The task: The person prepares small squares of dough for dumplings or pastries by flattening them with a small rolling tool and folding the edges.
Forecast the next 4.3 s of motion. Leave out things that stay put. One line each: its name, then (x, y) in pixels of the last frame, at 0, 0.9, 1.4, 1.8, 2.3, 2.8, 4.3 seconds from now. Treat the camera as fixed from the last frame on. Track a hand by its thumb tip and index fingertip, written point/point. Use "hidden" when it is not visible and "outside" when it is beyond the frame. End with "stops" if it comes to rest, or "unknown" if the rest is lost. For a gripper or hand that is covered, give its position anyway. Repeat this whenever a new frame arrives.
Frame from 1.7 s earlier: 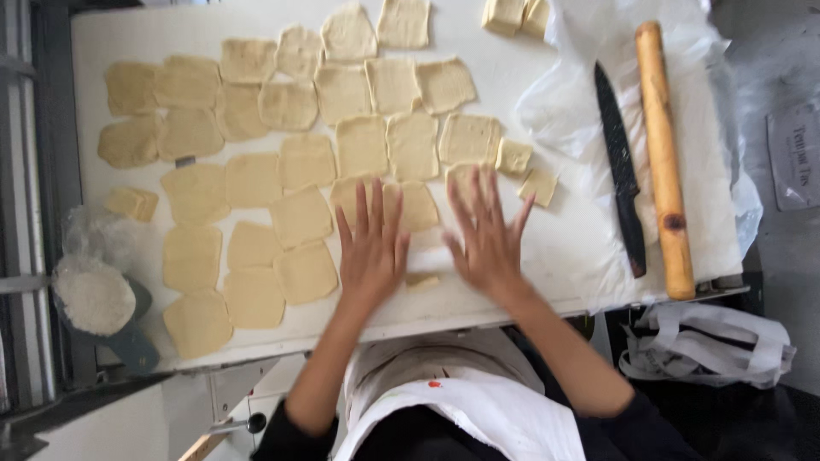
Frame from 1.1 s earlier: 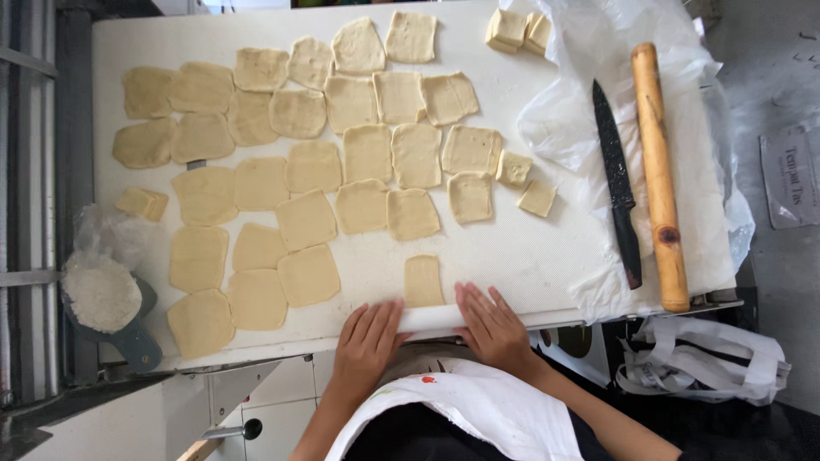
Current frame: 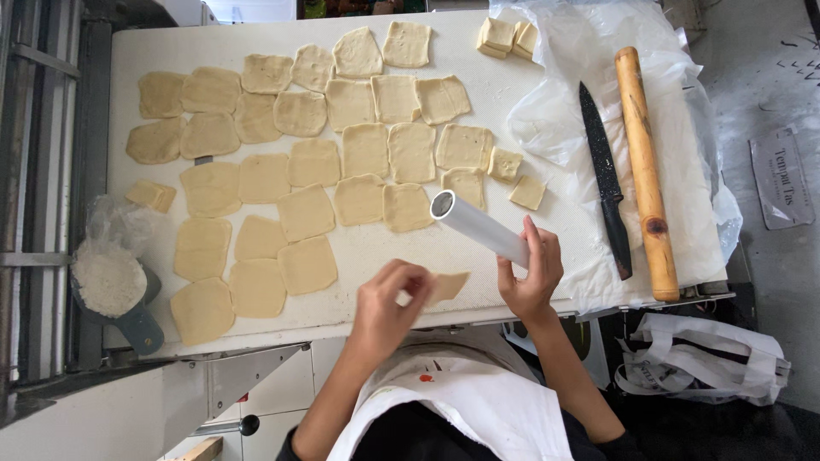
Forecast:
white rolling pin: (487, 232) (412, 249) (409, 246) (408, 226) (408, 231) (413, 288) (418, 306)
dough square: (443, 287) (412, 244) (408, 240) (407, 233) (408, 227) (409, 254) (423, 273)
left hand: (432, 283)/(426, 274) (399, 216)/(392, 175) (396, 210)/(384, 169) (389, 175)/(373, 139) (407, 215)/(373, 162) (417, 299)/(386, 242) (436, 253)/(428, 243)
right hand: (501, 247)/(528, 218) (424, 235)/(430, 193) (423, 226)/(428, 185) (427, 186)/(436, 152) (426, 220)/(437, 176) (433, 294)/(445, 248) (446, 321)/(445, 291)

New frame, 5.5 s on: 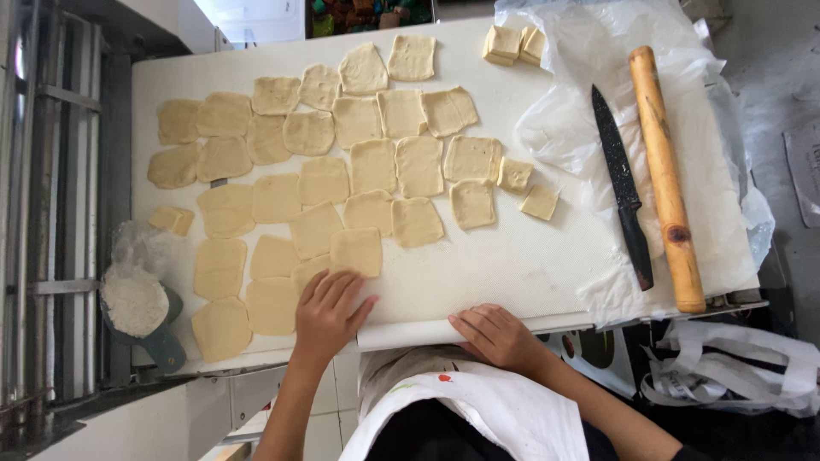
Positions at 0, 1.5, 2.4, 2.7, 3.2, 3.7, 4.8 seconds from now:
white rolling pin: (420, 333) (473, 266) (454, 277) (455, 257) (457, 265) (447, 238) (460, 298)
dough square: (539, 202) (539, 202) (461, 271) (459, 269) (463, 269) (451, 254) (467, 293)
left hand: (371, 294)/(361, 278) (406, 253)/(402, 231) (443, 236)/(433, 197) (438, 215)/(421, 176) (450, 246)/(424, 200) (434, 213)/(406, 172) (457, 308)/(467, 292)
right hand: (456, 342)/(451, 317) (495, 290)/(511, 259) (468, 244)/(476, 203) (468, 212)/(481, 171) (468, 245)/(473, 204) (462, 198)/(470, 161) (477, 313)/(483, 269)

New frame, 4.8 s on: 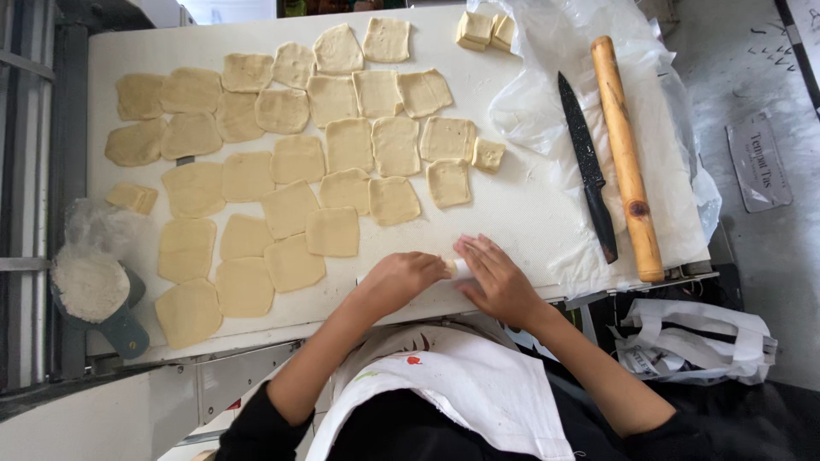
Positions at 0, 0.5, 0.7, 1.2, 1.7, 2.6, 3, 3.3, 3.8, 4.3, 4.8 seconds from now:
white rolling pin: (438, 271) (434, 300) (431, 299) (432, 262) (416, 232) (419, 213) (425, 234) (424, 268) (418, 219) (428, 264) (418, 284)
dough square: (445, 269) (437, 256) (414, 259) (424, 244) (412, 225) (416, 214) (421, 228) (416, 264) (414, 213) (429, 261) (415, 249)
left hand: (436, 282)/(444, 266) (423, 253)/(417, 244) (386, 262)/(367, 238) (416, 219)/(421, 189) (407, 174)/(396, 134) (398, 157)/(379, 120) (414, 223)/(382, 179) (417, 288)/(374, 226) (405, 198)/(367, 151) (431, 287)/(418, 234) (417, 224)/(410, 227)
right hand: (455, 286)/(460, 242) (471, 305)/(465, 280) (474, 304)/(470, 281) (449, 282)/(457, 253) (440, 216)/(450, 177) (449, 166)/(452, 130) (455, 226)/(455, 184) (454, 262)/(458, 218) (444, 181)/(440, 143) (455, 268)/(454, 222) (462, 292)/(453, 275)

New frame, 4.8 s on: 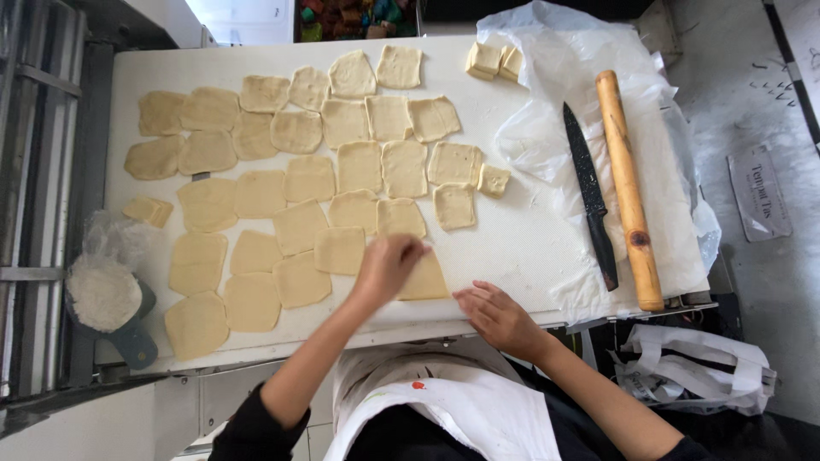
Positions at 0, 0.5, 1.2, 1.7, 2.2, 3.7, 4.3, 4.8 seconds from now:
white rolling pin: (423, 310) (431, 284) (431, 284) (431, 284) (431, 284) (431, 284) (431, 284) (469, 286)
dough square: (422, 275) (442, 229) (444, 78) stops
dough square: (493, 179) (493, 179) (493, 179) (497, 186) (441, 282) (412, 305) (398, 285) (408, 266)
thick dough square: (492, 184) (492, 184) (492, 184) (496, 190) (448, 286) (432, 311) (528, 228) (516, 218)
left hand: (425, 250)/(417, 253) (438, 181)/(440, 203) (340, 221)/(339, 202) (345, 265)/(347, 250) (462, 325)/(434, 294) (424, 327)/(402, 321) (392, 293)/(377, 289) (419, 292)/(415, 280)
right hand: (467, 320)/(458, 303) (469, 236)/(461, 190) (450, 71)/(437, 62) (493, 192)/(502, 169) (485, 279)/(456, 268) (439, 335)/(447, 311) (510, 258)/(523, 241) (489, 306)/(496, 283)

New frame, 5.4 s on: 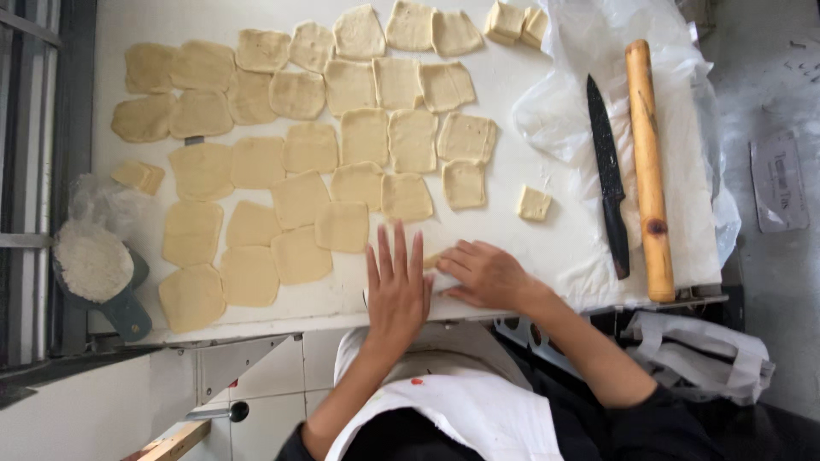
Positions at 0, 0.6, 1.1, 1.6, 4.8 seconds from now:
white rolling pin: (438, 283) (418, 254) (411, 258) (406, 244) (433, 298)
dough square: (432, 262) (420, 252) (411, 249) (409, 246) (435, 278)
left hand: (431, 277)/(415, 239) (397, 236)/(378, 197) (388, 228)/(361, 189) (374, 206)/(350, 168) (436, 280)/(428, 249)
right hand: (450, 298)/(444, 266) (423, 238)/(419, 195) (412, 226)/(412, 177) (415, 201)/(413, 157) outside

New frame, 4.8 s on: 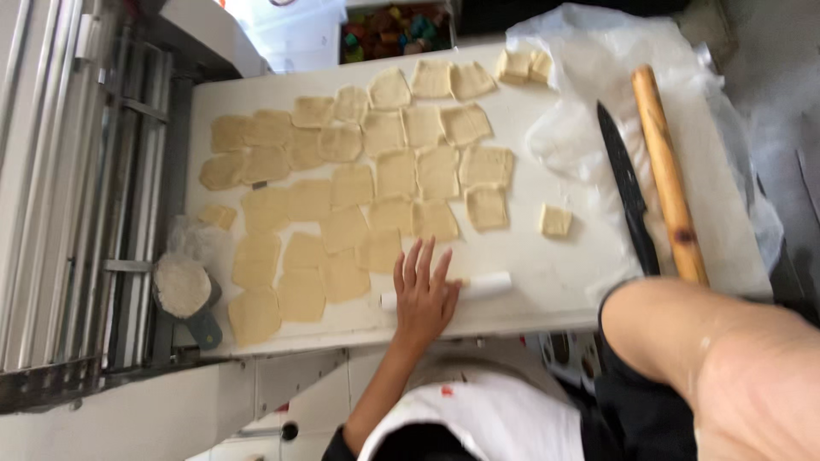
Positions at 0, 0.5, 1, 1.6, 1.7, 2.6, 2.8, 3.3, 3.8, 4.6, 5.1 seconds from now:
white rolling pin: (451, 289) (457, 312) (454, 306) (439, 269) (439, 260) (473, 326) (473, 329) (505, 355) (475, 297) (468, 269) (470, 264)
dough square: (457, 283) (468, 303) (465, 296) (447, 271) (447, 260) (478, 307) (468, 297) (488, 270) (461, 264) stops
left hand: (458, 285)/(447, 255) (460, 299)/(448, 269) (453, 289)/(445, 265) (407, 230)/(389, 198) (406, 216)/(388, 185) (470, 318)/(471, 309) (471, 297)/(461, 293) (495, 279)/(481, 279) (441, 262)/(427, 238) (439, 232)/(423, 199) (438, 210)/(420, 181)

